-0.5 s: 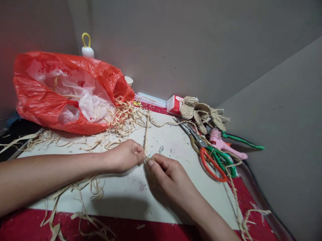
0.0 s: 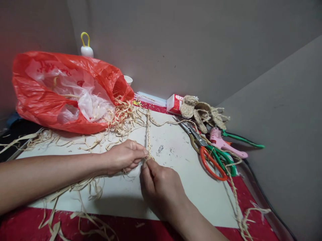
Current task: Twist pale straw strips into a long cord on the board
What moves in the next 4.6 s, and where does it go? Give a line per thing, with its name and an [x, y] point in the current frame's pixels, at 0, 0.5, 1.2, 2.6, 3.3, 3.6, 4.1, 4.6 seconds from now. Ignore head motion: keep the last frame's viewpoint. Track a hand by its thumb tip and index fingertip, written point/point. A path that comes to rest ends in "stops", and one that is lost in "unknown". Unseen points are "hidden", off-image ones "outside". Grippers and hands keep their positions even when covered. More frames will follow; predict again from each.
left hand: [153, 154]/[140, 161] [155, 159]/[148, 165] [147, 160]/[145, 168] [141, 158]/[141, 169] [145, 158]/[136, 163] [147, 157]/[140, 166] [153, 154]/[143, 164] [153, 155]/[143, 161]
right hand: [145, 167]/[143, 171] [171, 180]/[157, 187] [145, 154]/[153, 169] [143, 159]/[144, 169] [145, 162]/[154, 176] [138, 167]/[140, 182] [140, 177]/[137, 173] [134, 198]/[142, 214]

